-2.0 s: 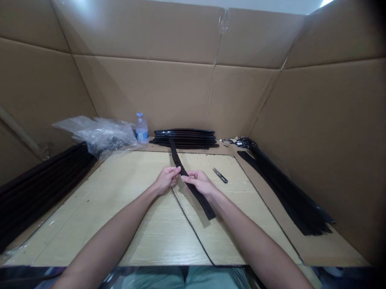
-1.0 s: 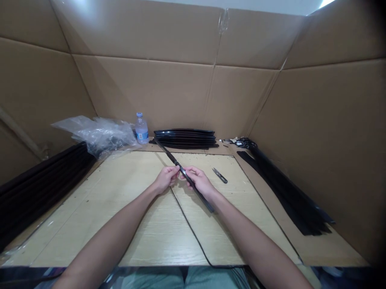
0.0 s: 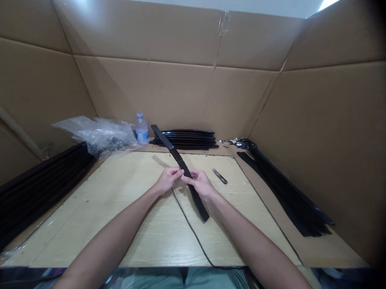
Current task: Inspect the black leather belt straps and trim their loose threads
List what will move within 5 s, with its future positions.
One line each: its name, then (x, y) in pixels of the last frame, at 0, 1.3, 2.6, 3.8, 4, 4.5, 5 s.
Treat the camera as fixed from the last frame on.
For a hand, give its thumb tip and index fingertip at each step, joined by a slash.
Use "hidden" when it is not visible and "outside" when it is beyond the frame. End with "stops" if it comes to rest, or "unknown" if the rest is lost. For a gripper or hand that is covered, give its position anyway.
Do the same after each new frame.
left hand: (184, 171)/(180, 179) (184, 170)/(182, 176) (188, 170)/(185, 175) (187, 169)/(184, 175) (187, 169)/(184, 175) (185, 168)/(183, 170) (187, 170)/(185, 173)
right hand: (182, 178)/(183, 173) (184, 174)/(187, 170) (190, 166)/(192, 177) (190, 165)/(192, 175) (190, 165)/(192, 175) (188, 172)/(189, 169) (189, 172)/(192, 175)

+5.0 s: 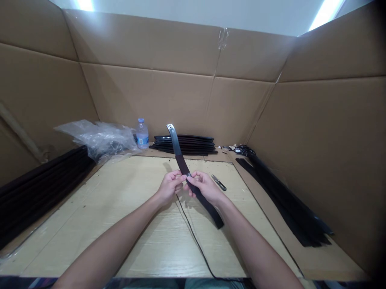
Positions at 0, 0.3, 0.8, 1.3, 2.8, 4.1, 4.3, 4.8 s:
long dark cord: (195, 237) (195, 236) (194, 236) (194, 235) (194, 225) (188, 237) stops
left hand: (186, 176)/(185, 179) (185, 176)/(185, 178) (185, 173)/(180, 178) (186, 175)/(184, 183) (189, 180)/(185, 186) (182, 173)/(177, 177) (184, 175)/(182, 178) (179, 174)/(175, 182)
right hand: (189, 178)/(191, 181) (191, 173)/(188, 181) (188, 176)/(192, 179) (184, 179)/(187, 173) (193, 171)/(193, 183) (186, 178)/(187, 180) (183, 183)/(183, 183) (185, 181)/(181, 177)

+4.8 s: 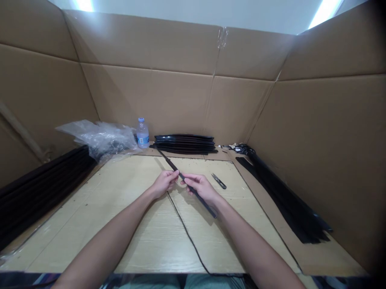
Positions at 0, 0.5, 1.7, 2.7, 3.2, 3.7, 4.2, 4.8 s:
right hand: (185, 179)/(181, 175) (184, 184)/(186, 179) (184, 184)/(183, 180) (186, 176)/(188, 179) (182, 185)/(186, 181) (181, 183)/(181, 179) (181, 183)/(185, 179) (182, 186)/(183, 181)

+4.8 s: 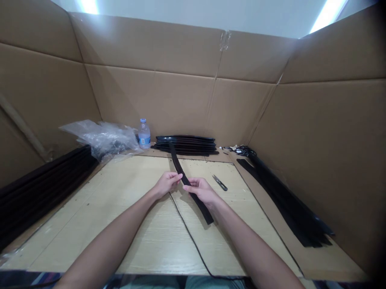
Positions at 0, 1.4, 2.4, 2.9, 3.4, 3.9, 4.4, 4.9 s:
long dark cord: (189, 234) (192, 233) (195, 234) (196, 234) (196, 234) (196, 234) (198, 234) (198, 230)
right hand: (183, 187)/(185, 182) (185, 187)/(186, 183) (185, 182)/(188, 181) (183, 185)/(185, 179) (186, 180)/(188, 180) (184, 185)/(187, 182) (186, 185)/(187, 180) (191, 179)/(195, 180)

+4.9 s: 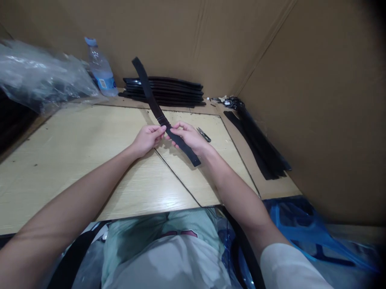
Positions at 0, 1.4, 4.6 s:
black leather strap: (167, 127) (163, 128) (156, 124)
long dark cord: (179, 178) (191, 183) (178, 182)
left hand: (167, 128)/(163, 138) (167, 129)/(159, 136) (160, 125)/(155, 133)
right hand: (170, 130)/(175, 131) (231, 239)/(225, 228) (196, 137)/(193, 140)

